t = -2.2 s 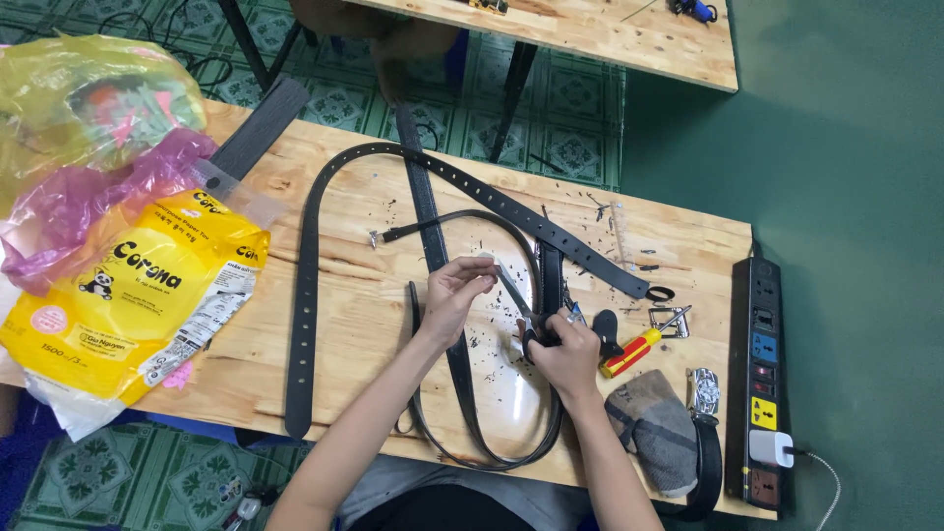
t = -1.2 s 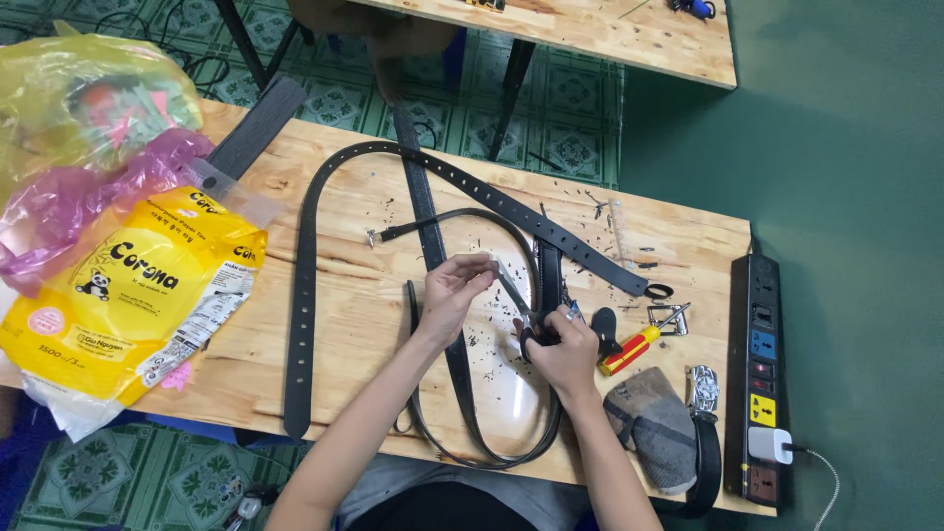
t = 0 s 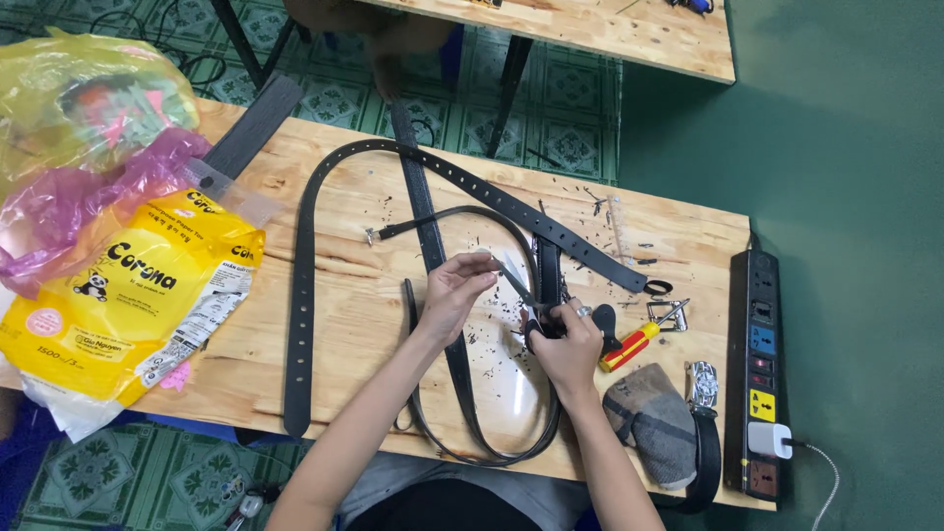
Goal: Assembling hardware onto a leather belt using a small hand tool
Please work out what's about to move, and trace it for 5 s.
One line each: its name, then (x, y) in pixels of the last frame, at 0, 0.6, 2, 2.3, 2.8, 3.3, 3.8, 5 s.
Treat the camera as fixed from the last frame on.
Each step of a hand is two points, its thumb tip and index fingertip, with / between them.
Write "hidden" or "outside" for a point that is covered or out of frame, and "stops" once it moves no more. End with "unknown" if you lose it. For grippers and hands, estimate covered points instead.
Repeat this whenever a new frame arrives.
left hand: (497, 276)/(491, 252) (496, 277)/(490, 252) (496, 277)/(487, 248) (497, 278)/(487, 249) (489, 274)/(484, 246) (487, 268)/(486, 250) (480, 261)/(482, 247) (476, 260)/(475, 250)

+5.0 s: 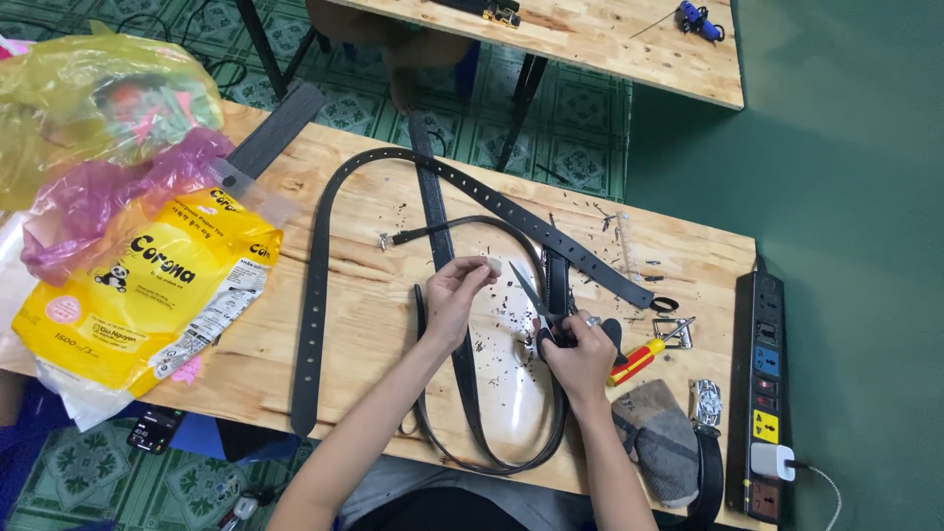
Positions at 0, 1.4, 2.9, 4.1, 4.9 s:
tiny black leather piece: hidden hidden (492, 269) (513, 287) (517, 291)
left hand: (488, 268)/(487, 258) (486, 267)/(484, 256) (487, 266)/(485, 260) (515, 293)/(511, 277) (520, 300)/(515, 286)

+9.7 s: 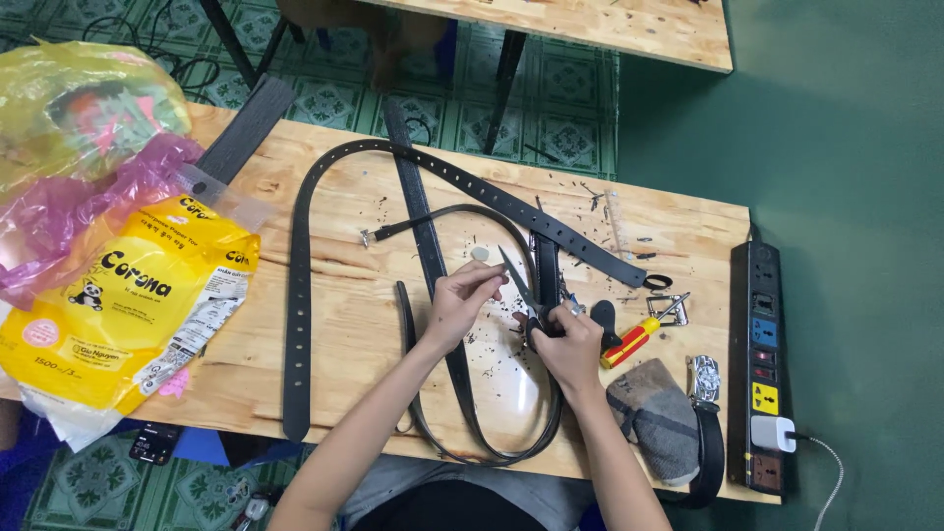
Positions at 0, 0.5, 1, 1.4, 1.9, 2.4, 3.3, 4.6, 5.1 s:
right hand: (544, 328)/(550, 327) (538, 327)/(549, 326) (539, 328)/(548, 325) (536, 326)/(546, 328) (528, 326)/(546, 332) (519, 322)/(547, 328) (514, 322)/(543, 329) (537, 328)/(550, 332) (532, 328)/(547, 329)

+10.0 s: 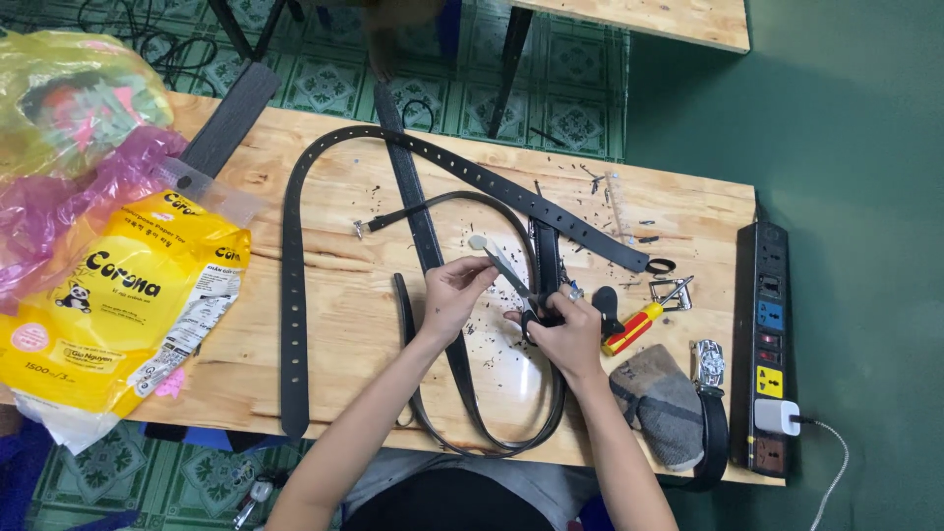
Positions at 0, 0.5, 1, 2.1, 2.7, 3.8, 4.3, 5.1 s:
left hand: (499, 271)/(494, 261) (497, 266)/(492, 251) (494, 267)/(484, 249) (496, 269)/(487, 253) (499, 270)/(490, 255) (495, 268)/(456, 271) (495, 264)/(456, 268) (495, 262)/(457, 262)

